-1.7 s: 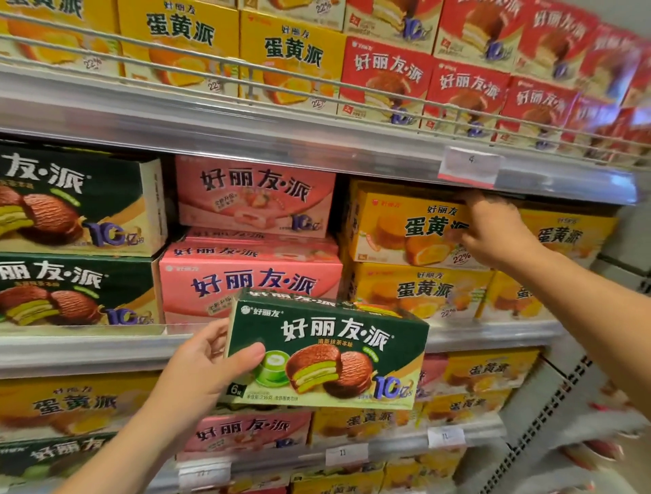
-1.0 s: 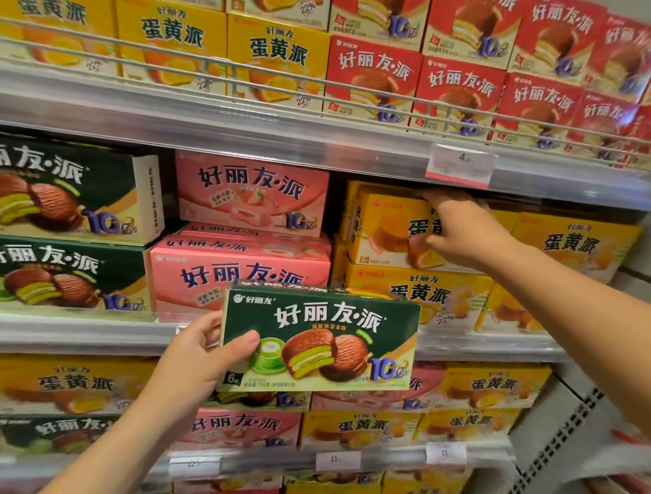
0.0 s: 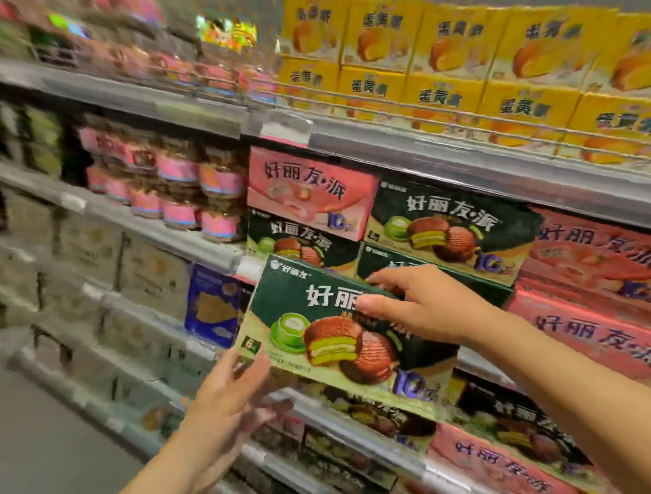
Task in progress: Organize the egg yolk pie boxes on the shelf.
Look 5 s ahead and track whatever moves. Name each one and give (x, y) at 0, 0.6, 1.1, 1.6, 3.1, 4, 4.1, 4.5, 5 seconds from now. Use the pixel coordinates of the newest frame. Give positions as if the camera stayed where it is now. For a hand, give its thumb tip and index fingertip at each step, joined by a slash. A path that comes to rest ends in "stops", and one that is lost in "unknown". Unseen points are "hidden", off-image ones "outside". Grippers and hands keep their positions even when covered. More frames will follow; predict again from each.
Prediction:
green matcha pie box: (346, 341) (265, 278) (256, 253) (254, 282) (575, 473) (546, 407) (548, 405) (555, 410) (519, 397)
pink strawberry pie box: (310, 194) (310, 194) (310, 194) (315, 194) outside (622, 277) (622, 277) (627, 279) (635, 285)
left hand: (269, 366)/(276, 345) (248, 306)/(254, 294) (205, 254)/(216, 233) (200, 278)/(217, 254) (508, 439)/(491, 380) (498, 393)/(470, 344) (501, 393)/(471, 344) (510, 400)/(473, 350) (462, 396)/(443, 349)
right hand: (363, 298)/(360, 279) (257, 240)/(282, 238) (243, 219)/(269, 210) (300, 195)/(323, 170) outside (626, 287)/outside (625, 286)/(650, 254) (624, 289)/(647, 253) (548, 387)/(528, 335)

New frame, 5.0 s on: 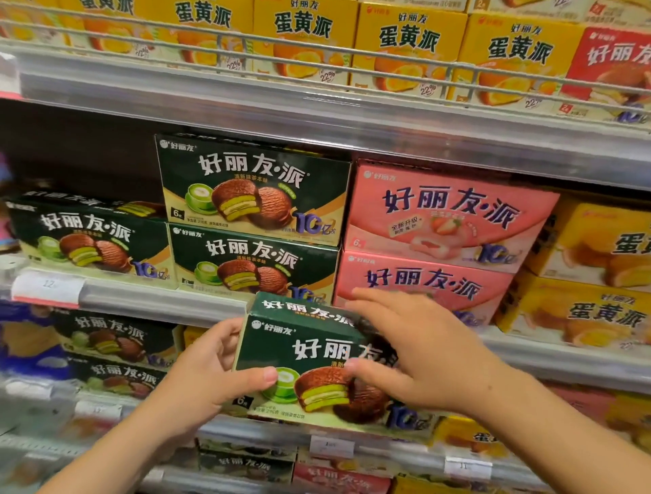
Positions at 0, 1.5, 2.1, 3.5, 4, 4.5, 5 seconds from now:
green matcha pie box: (338, 367) (77, 169) (110, 166) (97, 161) stops
yellow egg yolk pie box: (214, 352) (214, 352) (214, 352) (214, 352) (252, 360) (243, 365) (207, 434)
left hand: (273, 386)/(267, 331) outside (24, 177)/(8, 138) (217, 411)/(227, 357) (217, 377)/(207, 351) (225, 370)/(219, 334) (170, 431)/(186, 383)
right hand: (344, 358)/(341, 298) (55, 159)/(54, 110) (83, 138)/(88, 108) (316, 400)/(316, 325) (315, 392)/(312, 322) (315, 389)/(313, 320) (268, 423)/(308, 377)

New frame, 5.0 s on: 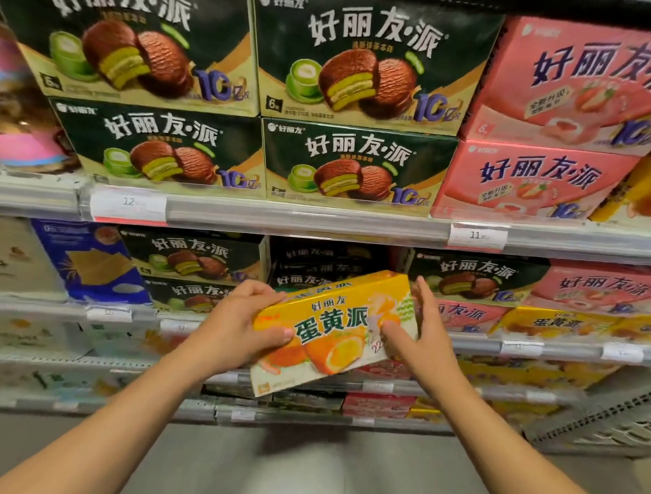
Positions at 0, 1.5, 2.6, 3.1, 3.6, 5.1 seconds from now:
yellow egg yolk pie box: (334, 331) outside outside (590, 300) (551, 278) (564, 282)
pink strawberry pie box: (592, 287) (592, 287) (618, 323) (515, 391) (482, 387) (385, 406)
left hand: (291, 333)/(287, 293) outside/(612, 337) (607, 354)/(595, 298) (525, 435)/(494, 380) (480, 425)/(457, 371) (380, 456)/(357, 393)
right hand: (383, 319)/(405, 278) outside outside outside (610, 294)/(636, 287) (495, 289)/(528, 273)

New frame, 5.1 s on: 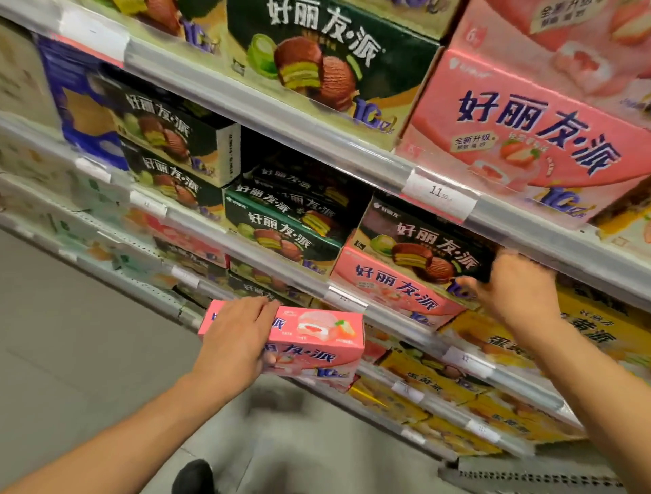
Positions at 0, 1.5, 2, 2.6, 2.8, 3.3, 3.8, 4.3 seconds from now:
pink strawberry pie box: (285, 341) (190, 281) (171, 272) (177, 277) (185, 274) (223, 279) (317, 313) (424, 262)
green matcha pie box: (425, 253) (301, 193) (289, 194) (296, 198) (288, 189) (283, 187) stops
left hand: (256, 381)/(264, 318) (147, 312)/(177, 259) (141, 293)/(170, 246) (171, 282)/(190, 235) (177, 282)/(197, 234) (217, 296)/(251, 255) (277, 289)/(274, 226) (374, 287)/(380, 230)
right hand: (456, 280)/(497, 273) (335, 220)/(362, 213) (319, 208)/(336, 199) (327, 206)/(344, 199) (315, 208)/(335, 185) (235, 318)/(277, 272) (350, 364)/(383, 320) (460, 306)/(490, 258)

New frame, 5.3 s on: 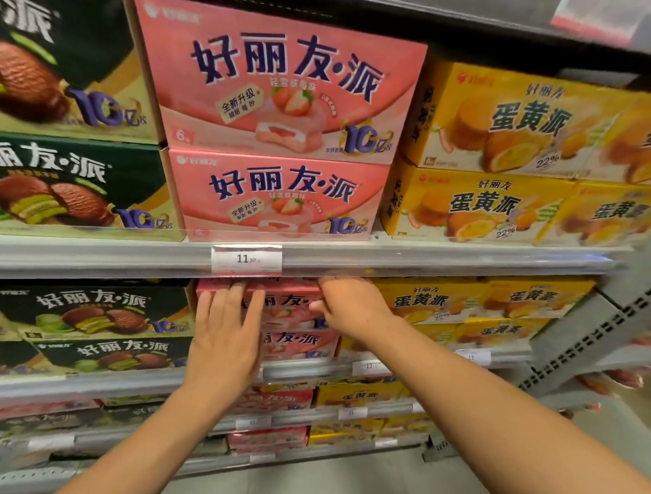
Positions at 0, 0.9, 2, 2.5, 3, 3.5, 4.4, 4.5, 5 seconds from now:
yellow egg yolk pie box: hidden hidden (273, 385) (273, 385) (273, 385) (269, 386) (292, 436) (301, 442) (374, 461)
left hand: (245, 349)/(247, 296) (248, 317)/(241, 282) (225, 419)/(233, 369) (236, 399)/(230, 367) (235, 399)/(230, 365) (232, 402)/(230, 365) (267, 457)/(247, 432) (271, 466)/(257, 420) (349, 472)/(342, 426)
right hand: (308, 301)/(324, 296) (322, 303)/(329, 289) (343, 412)/(338, 365) (331, 392)/(336, 365) (300, 408)/(296, 382) (293, 385)/(297, 364) (322, 443)/(324, 407) (331, 449)/(335, 413) (392, 468)/(393, 431)

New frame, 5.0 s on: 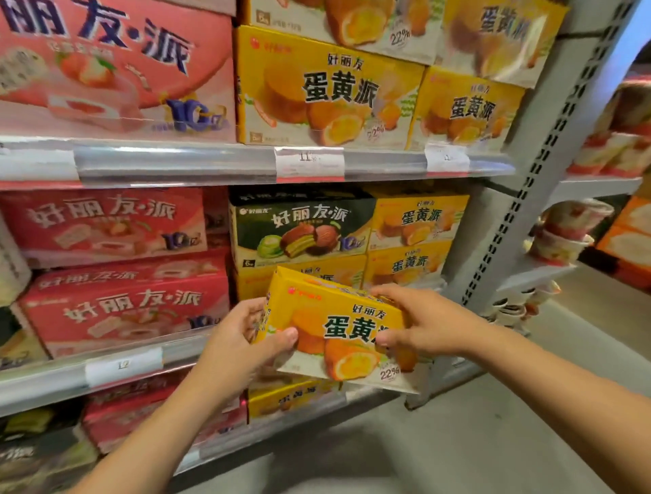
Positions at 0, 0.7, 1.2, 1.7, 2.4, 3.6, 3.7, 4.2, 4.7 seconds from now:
yellow egg yolk pie box: (341, 334) (370, 293) (391, 283) (293, 231) (301, 229) (299, 257) (299, 257) (299, 257) hidden
green matcha pie box: (303, 224) (308, 223) (252, 314) (221, 413) (216, 394) hidden hidden hidden hidden
left hand: (297, 341)/(279, 303) (268, 243)/(237, 228) (201, 352)/(164, 312) (166, 471)/(130, 409) (157, 451)/(116, 405) unknown
right hand: (373, 340)/(362, 290) (412, 291)/(397, 248) (435, 282)/(407, 238) (329, 237)/(322, 190) (344, 232)/(315, 192) unknown

